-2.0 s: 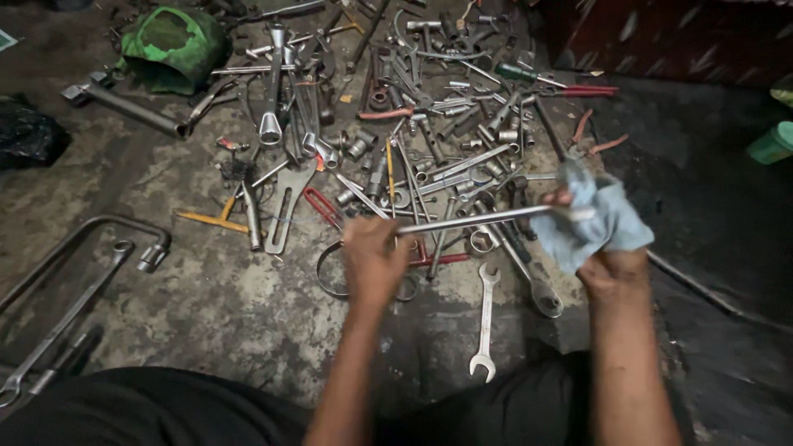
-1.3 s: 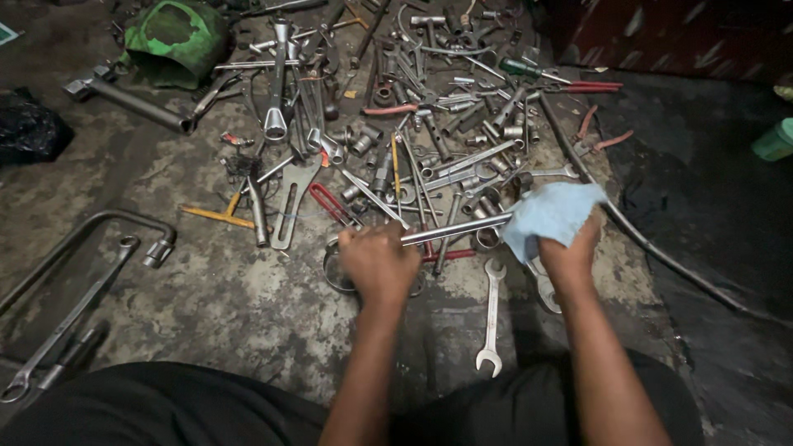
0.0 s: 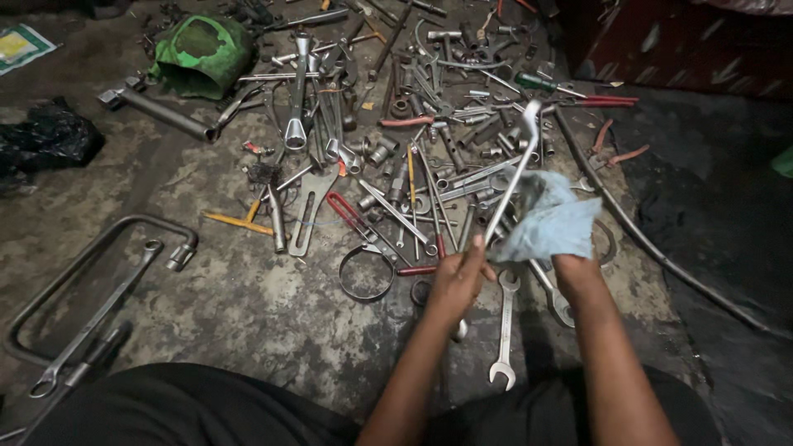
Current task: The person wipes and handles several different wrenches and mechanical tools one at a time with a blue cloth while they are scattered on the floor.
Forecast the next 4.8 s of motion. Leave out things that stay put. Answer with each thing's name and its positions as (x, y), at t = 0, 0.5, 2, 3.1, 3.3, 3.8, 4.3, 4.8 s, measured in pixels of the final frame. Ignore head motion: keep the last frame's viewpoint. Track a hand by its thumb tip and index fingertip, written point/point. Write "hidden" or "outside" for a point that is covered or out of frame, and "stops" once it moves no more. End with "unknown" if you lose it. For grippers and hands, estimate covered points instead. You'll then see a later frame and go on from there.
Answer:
large silver double ring wrench: (497, 216) (490, 231) (489, 224) (480, 202) (461, 198) (478, 189) (479, 199) (313, 196)
light blue cloth: (548, 223) (503, 244) (497, 244) (523, 220) (521, 227) (520, 230) (518, 233) (441, 286)
left hand: (477, 239)/(489, 279) (474, 248)/(502, 290) (466, 241)/(493, 278) (515, 268)/(512, 241) (499, 257)/(501, 245) (505, 271)/(506, 265) (494, 240)/(498, 254) (370, 201)/(383, 206)
right hand: (546, 223)/(546, 209) (503, 243)/(495, 242) (491, 241)/(489, 251) (512, 241)/(505, 234) (511, 241)/(507, 230) (550, 222)/(526, 198) (532, 215)/(499, 215) (454, 252)/(432, 247)

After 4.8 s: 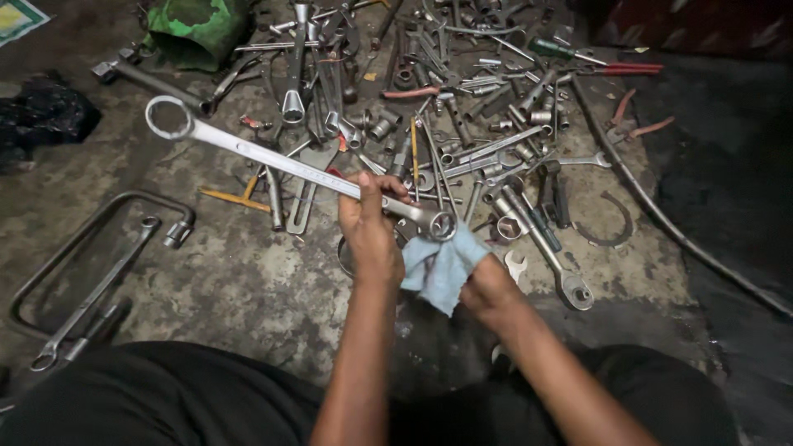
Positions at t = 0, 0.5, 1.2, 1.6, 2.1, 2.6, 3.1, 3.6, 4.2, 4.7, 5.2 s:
large silver double ring wrench: (304, 171) (320, 174) (349, 185) (348, 194) (355, 150) (369, 141) (364, 145) (374, 145) (380, 138) (404, 157) (453, 191)
light blue cloth: (441, 265) (466, 247) (485, 240) (487, 237) (471, 245) (462, 254) (486, 244) (445, 235) (500, 247) (492, 228) (481, 240)
left hand: (364, 175)/(379, 181) (385, 181)/(396, 189) (406, 187)/(422, 193) (424, 190)/(435, 191) (423, 190)/(428, 198) (423, 192)/(430, 192) (420, 192)/(428, 193) (420, 193)/(426, 192) (408, 190)/(418, 194) (414, 191)/(438, 209) (469, 225)/(467, 232)
right hand: (455, 231)/(432, 225) (458, 235)/(453, 223) (468, 227)/(469, 204) (479, 222)/(477, 201) (476, 249)/(465, 233) (477, 256)/(465, 245) (516, 204)/(492, 212) (454, 252)/(449, 239) (540, 220)/(507, 212) (552, 225)/(519, 182) (542, 211)/(494, 186)

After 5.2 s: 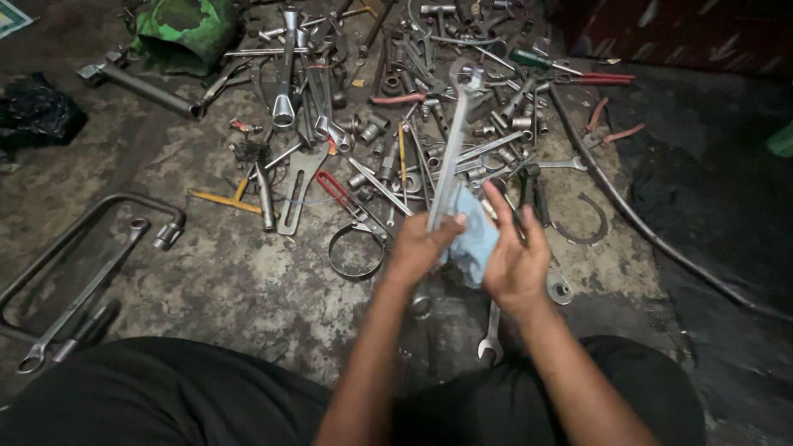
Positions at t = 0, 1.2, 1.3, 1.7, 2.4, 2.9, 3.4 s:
large silver double ring wrench: (444, 188) (420, 179) (403, 177) (332, 170) (354, 199) (325, 198) (330, 175)
light blue cloth: (471, 235) (466, 264) (465, 272) (427, 268) (427, 275) (412, 256) (398, 287)
left hand: (460, 221)/(458, 229) (434, 208)/(449, 211) (420, 204)/(436, 208) (363, 188)/(374, 199) (383, 212)/(384, 216) (353, 198)/(354, 194) (355, 200)/(355, 185)
right hand: (529, 206)/(483, 184) (473, 238)/(456, 241) (471, 246)/(454, 251) (433, 257)/(419, 244) (422, 280)/(420, 265) (416, 298)/(417, 249) (416, 278)/(402, 279)

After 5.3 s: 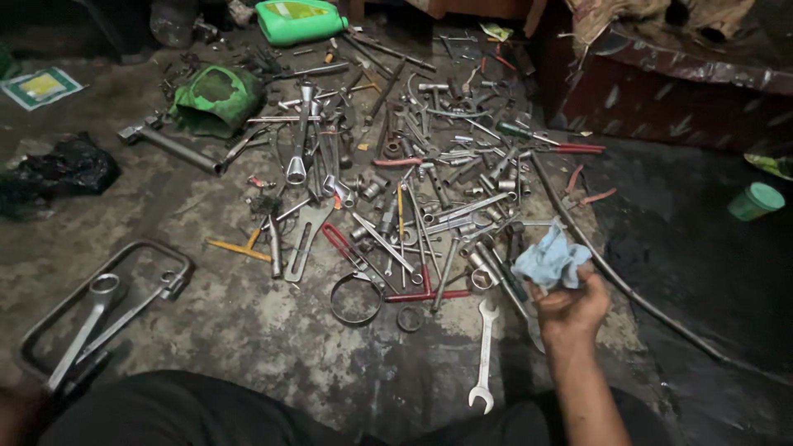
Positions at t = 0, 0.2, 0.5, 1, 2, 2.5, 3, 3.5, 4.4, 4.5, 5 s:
light blue cloth: (551, 260) (538, 251) (464, 280) (436, 291) (419, 303) (403, 342) (386, 336) (456, 285) (464, 313) (460, 312) (482, 302)
red-handled oil filter band wrench: (361, 266) (361, 266) (361, 266) (361, 266) (361, 266) (361, 266) (361, 266) (361, 266) (361, 266) (361, 266) (360, 286)
right hand: (582, 269)/(572, 252) (559, 266)/(548, 258) (492, 270)/(484, 257) (466, 270)/(441, 268) (451, 279)/(445, 252) (423, 311)/(403, 303) (429, 355)/(415, 350) (441, 332)/(435, 318) (431, 271)/(430, 272) (423, 294)/(419, 275) (443, 295)/(445, 289)

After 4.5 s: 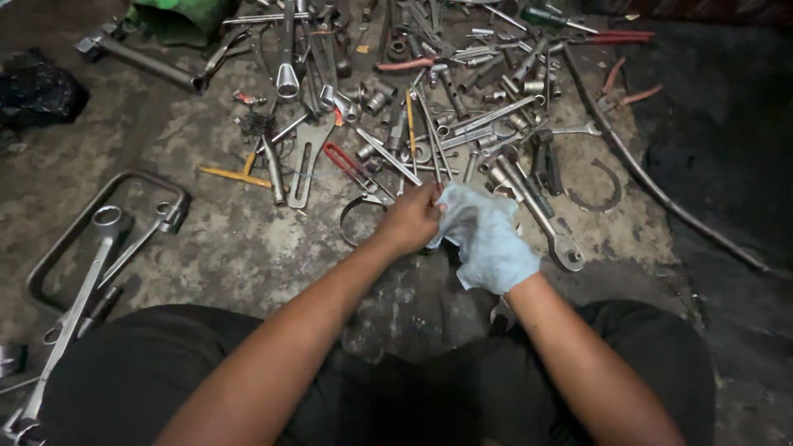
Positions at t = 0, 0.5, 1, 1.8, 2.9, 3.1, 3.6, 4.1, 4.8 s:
light blue cloth: (486, 235) (513, 224) (539, 215) (484, 256) (514, 261) (501, 259) (490, 233) (476, 248) (456, 232)
red-handled oil filter band wrench: (370, 188) (375, 202) (408, 195) (444, 207) (409, 184) (394, 187) (392, 181) (412, 183) (430, 175)
left hand: (442, 207)/(434, 196) (400, 229)/(385, 216) (414, 196)/(402, 187) (369, 128)/(370, 151) (338, 102)/(343, 124) (314, 88)/(352, 109) (406, 183)/(401, 172) (438, 202)/(430, 185) (438, 196)/(432, 182)
right hand: (446, 217)/(440, 196) (468, 218)/(471, 211) (504, 205)/(505, 184) (439, 207)/(433, 237) (466, 246)/(457, 246) (451, 235)/(453, 232) (449, 221)/(449, 216) (458, 234)/(449, 217) (451, 232)/(456, 213)

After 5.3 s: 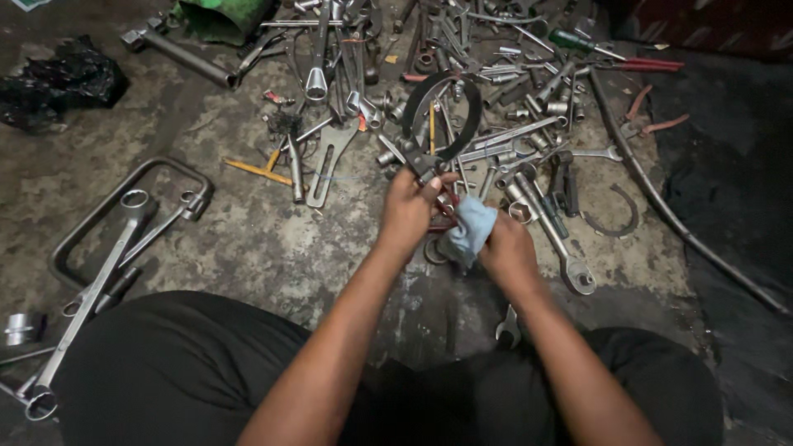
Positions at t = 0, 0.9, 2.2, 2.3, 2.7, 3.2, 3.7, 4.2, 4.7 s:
light blue cloth: (471, 229) (463, 248) (506, 238) (515, 244) (560, 217) (510, 200) (484, 214) (482, 239) (495, 231)
red-handled oil filter band wrench: (429, 167) (456, 189) (442, 188) (444, 190) (447, 191) (449, 194) (446, 191) (448, 188) (441, 186)
left hand: (439, 182)/(440, 168) (466, 213)/(467, 200) (438, 200)/(430, 188) (441, 203)/(431, 187) (444, 201)/(430, 189) (455, 200)/(434, 202) (451, 200)/(433, 199) (454, 193)/(437, 199) (452, 190)/(432, 198)
right hand: (474, 234)/(477, 210) (475, 241)/(476, 219) (530, 209)/(532, 214) (546, 200)/(540, 204) (578, 187)/(563, 199) (491, 212)/(502, 217) (464, 222)/(464, 208) (512, 207)/(489, 202) (521, 204)/(502, 200)

